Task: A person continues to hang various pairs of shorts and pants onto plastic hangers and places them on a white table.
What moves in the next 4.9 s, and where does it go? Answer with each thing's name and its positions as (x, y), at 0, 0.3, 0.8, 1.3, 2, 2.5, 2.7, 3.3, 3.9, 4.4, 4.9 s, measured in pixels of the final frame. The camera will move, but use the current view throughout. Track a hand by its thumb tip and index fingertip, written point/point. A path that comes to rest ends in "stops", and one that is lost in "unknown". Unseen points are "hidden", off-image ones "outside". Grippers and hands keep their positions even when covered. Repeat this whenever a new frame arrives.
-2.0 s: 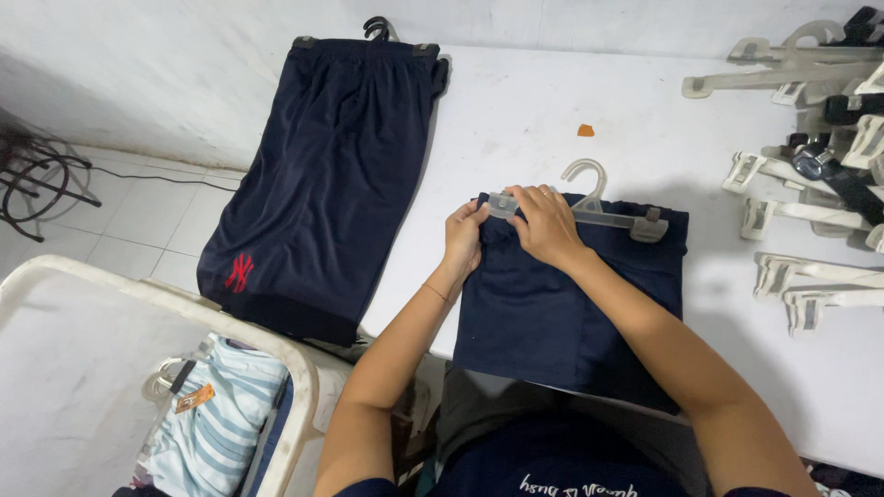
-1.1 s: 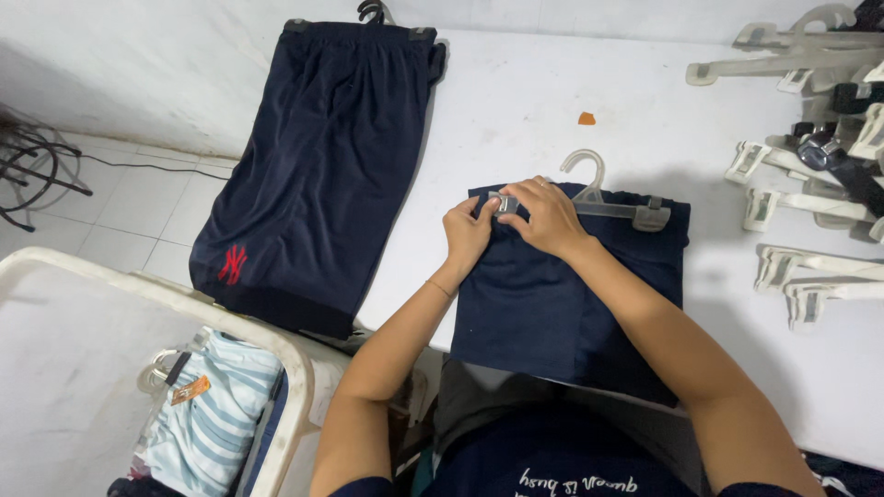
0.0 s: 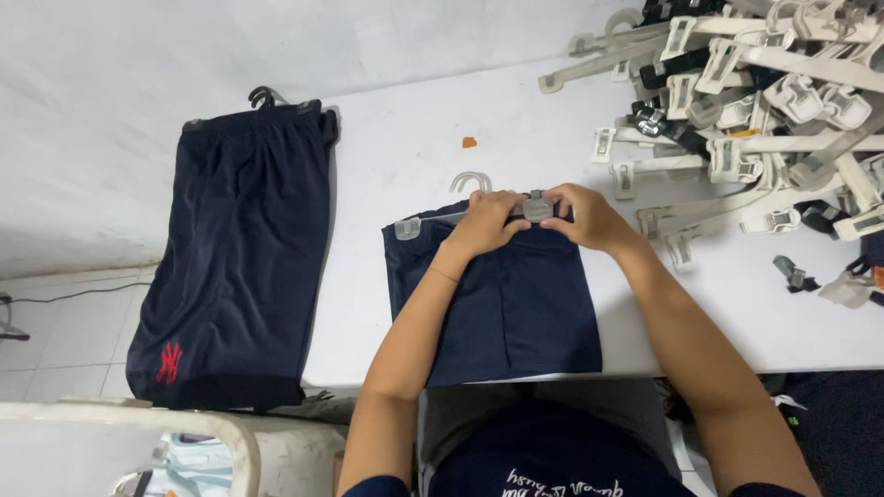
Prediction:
left hand: (528, 225)/(526, 199) (530, 206)/(530, 189) (517, 191)/(518, 182) (526, 216)/(518, 199) (528, 208)/(527, 197) (544, 207)/(534, 193) (543, 210)/(536, 195) (546, 216)/(540, 203) (546, 222)/(545, 209) stops
right hand: (544, 226)/(547, 198) (551, 196)/(555, 192) (551, 204)/(552, 197) (567, 182)/(570, 187) (550, 203)/(568, 182) (566, 191)/(583, 178) (546, 206)/(562, 172) (544, 230)/(549, 190) (546, 224)/(549, 196) (553, 199)/(553, 202) (553, 202)/(550, 198)

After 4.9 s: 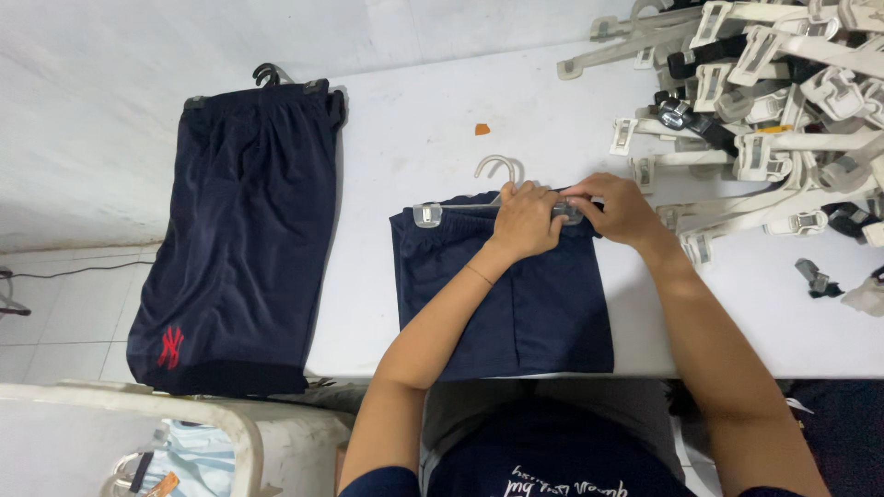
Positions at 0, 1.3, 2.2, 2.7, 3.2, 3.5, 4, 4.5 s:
plain navy shorts: (506, 287) (505, 287) (508, 288) (508, 290) (508, 289) (509, 291) (507, 292) (486, 233)
translucent clip hanger with whitish hook: (499, 207) (498, 210) (493, 206) (493, 206) (493, 209) (495, 206) (506, 214) (460, 107)
left hand: (562, 220)/(558, 204) (564, 216)/(558, 203) (562, 214)/(559, 199) (560, 214)/(560, 201) (561, 217)/(559, 201) (557, 218)/(552, 183) (568, 243)/(574, 229) (497, 360)/(472, 313)
right hand: (567, 196)/(565, 192) (566, 194)/(572, 198) (565, 220)/(565, 193) (567, 226)/(563, 191) (563, 223)/(561, 188) (567, 221)/(565, 195) (578, 205)/(581, 182) (529, 118)/(534, 100)

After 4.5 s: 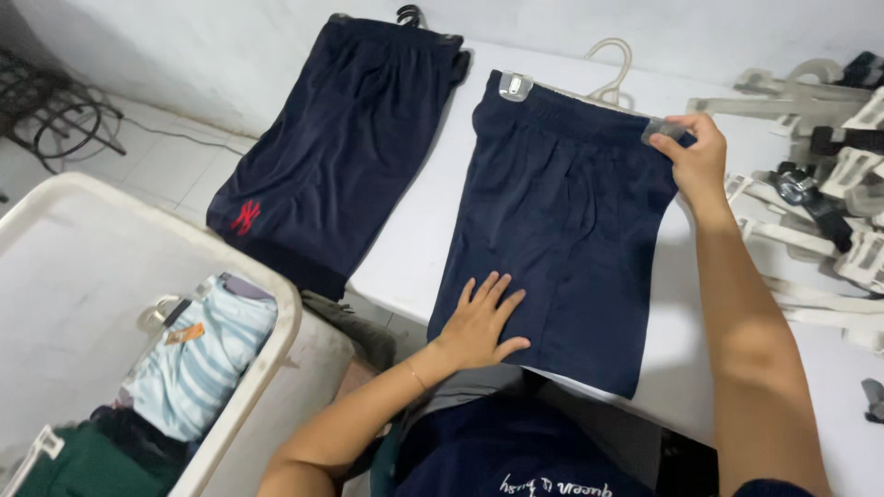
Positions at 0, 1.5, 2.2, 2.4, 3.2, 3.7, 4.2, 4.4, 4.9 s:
plain navy shorts: (566, 228) (506, 213) (364, 123) (345, 115) (337, 132) (357, 106) (365, 113) stops
translucent clip hanger with whitish hook: (591, 104) (532, 94) (402, 30) (383, 22) (375, 40) (394, 25) stops
left hand: (529, 343)/(523, 292) (418, 304)/(434, 306) (296, 201)/(254, 182) (250, 184)/(206, 163) (273, 186)/(238, 181) (286, 173)/(262, 167) (300, 164)/(264, 155) (321, 149)/(294, 145) (394, 171)/(360, 153)
right hand: (654, 138)/(667, 122) (587, 120)/(597, 109) (448, 49)/(458, 39) (426, 43)/(436, 35) (407, 58)/(421, 53) (429, 36)/(442, 32) (328, 106)/(325, 77) (331, 165)/(318, 127) (402, 221)/(395, 207)

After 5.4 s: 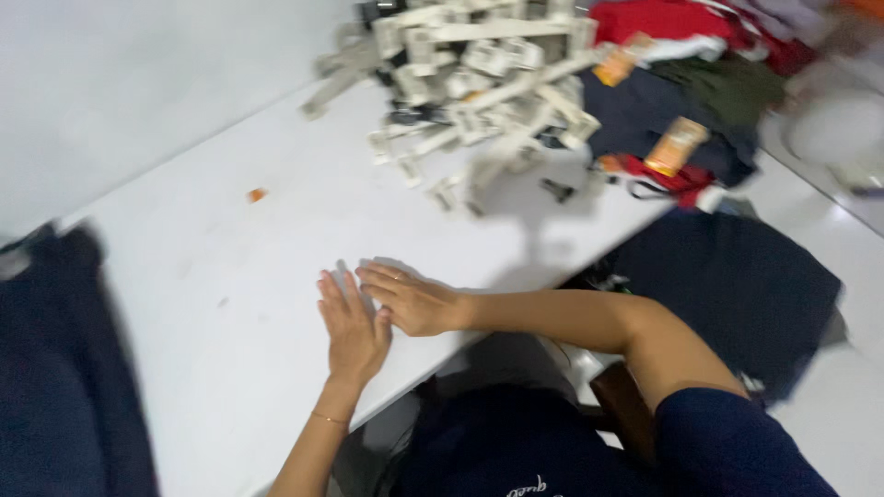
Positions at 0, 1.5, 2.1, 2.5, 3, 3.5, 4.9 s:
dark Puma shorts: (725, 290) (765, 274) (757, 279) (748, 283) (517, 293) (348, 325) (323, 322)
left hand: (387, 310)/(346, 274) (678, 298)/(709, 256) (678, 257)/(697, 262) (607, 247)/(623, 247) (371, 339)/(366, 307) (183, 276)/(153, 274) (217, 321)/(192, 309)
right hand: (381, 312)/(363, 290) (710, 295)/(709, 273) (727, 301)/(727, 281) (852, 297)/(870, 291) (634, 184)/(639, 169) (373, 182)/(379, 181) (330, 234)/(328, 205)

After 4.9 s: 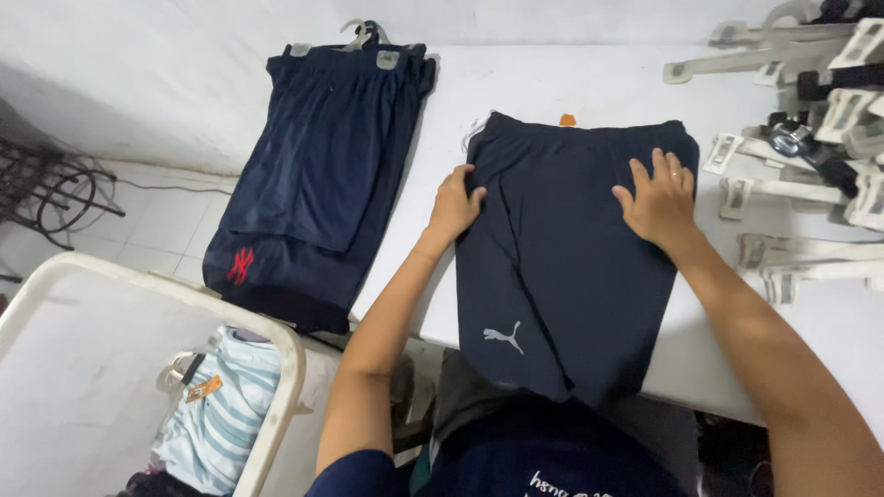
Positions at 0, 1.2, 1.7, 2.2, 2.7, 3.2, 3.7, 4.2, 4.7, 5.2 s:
dark Puma shorts: (569, 255) (577, 252) (591, 257) (596, 261) (591, 266) (586, 267) (584, 265) (587, 250) stops
left hand: (481, 189)/(472, 167) (478, 278)/(465, 267) (456, 300)/(462, 318) (467, 317)/(458, 328) (499, 237)/(468, 248) (480, 171)/(465, 170) (514, 137)/(487, 124) (545, 210)/(541, 186) (553, 267)/(545, 228) (688, 289)/(679, 239)
right hand: (617, 188)/(636, 162) (675, 274)/(688, 273) (687, 352)/(707, 378) (714, 366)/(735, 385) (698, 191)/(713, 197) (728, 124)/(729, 126) (621, 147)/(642, 113) (541, 300)/(549, 245) (617, 431)/(575, 370) (720, 329)/(708, 303)

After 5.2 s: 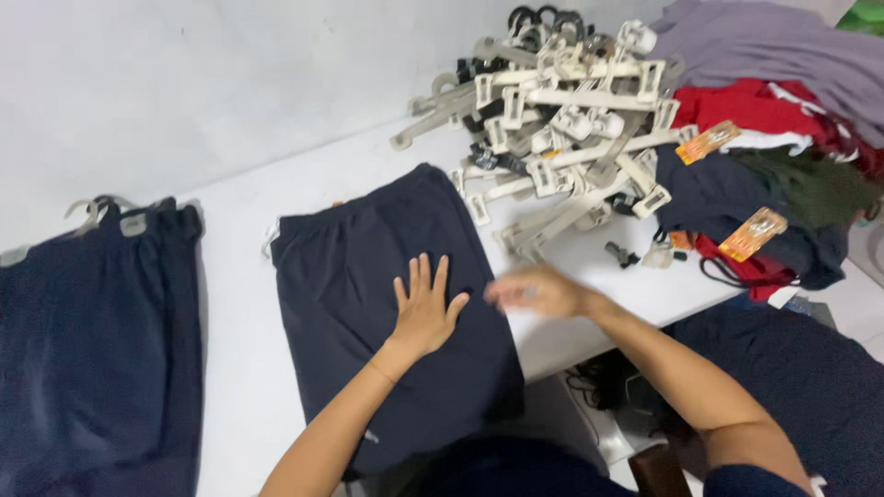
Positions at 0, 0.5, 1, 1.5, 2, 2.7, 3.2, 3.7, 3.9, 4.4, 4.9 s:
translucent gray clip hanger: (617, 142) (617, 142) (617, 142) (615, 146) (611, 144) (600, 178) (443, 215) (401, 246) (400, 246) (393, 244) (399, 223)
left hand: (465, 293)/(444, 260) (449, 168)/(442, 159) (490, 178)/(488, 169) (630, 170)/(600, 158) (589, 166)/(579, 147) (547, 209)/(549, 189) (383, 242)/(381, 235) (351, 283)/(340, 260) (350, 283)/(340, 263) (340, 270)/(334, 263) (297, 228)/(278, 229)
right hand: (502, 308)/(486, 294) (477, 153)/(479, 147) (506, 140)/(510, 145) (606, 138)/(632, 127) (644, 124)/(652, 98) (648, 182)/(651, 168) (440, 214)/(440, 193) (340, 269)/(360, 265) (340, 266)/(363, 267) (339, 267)/(347, 264) (349, 249)/(355, 233)

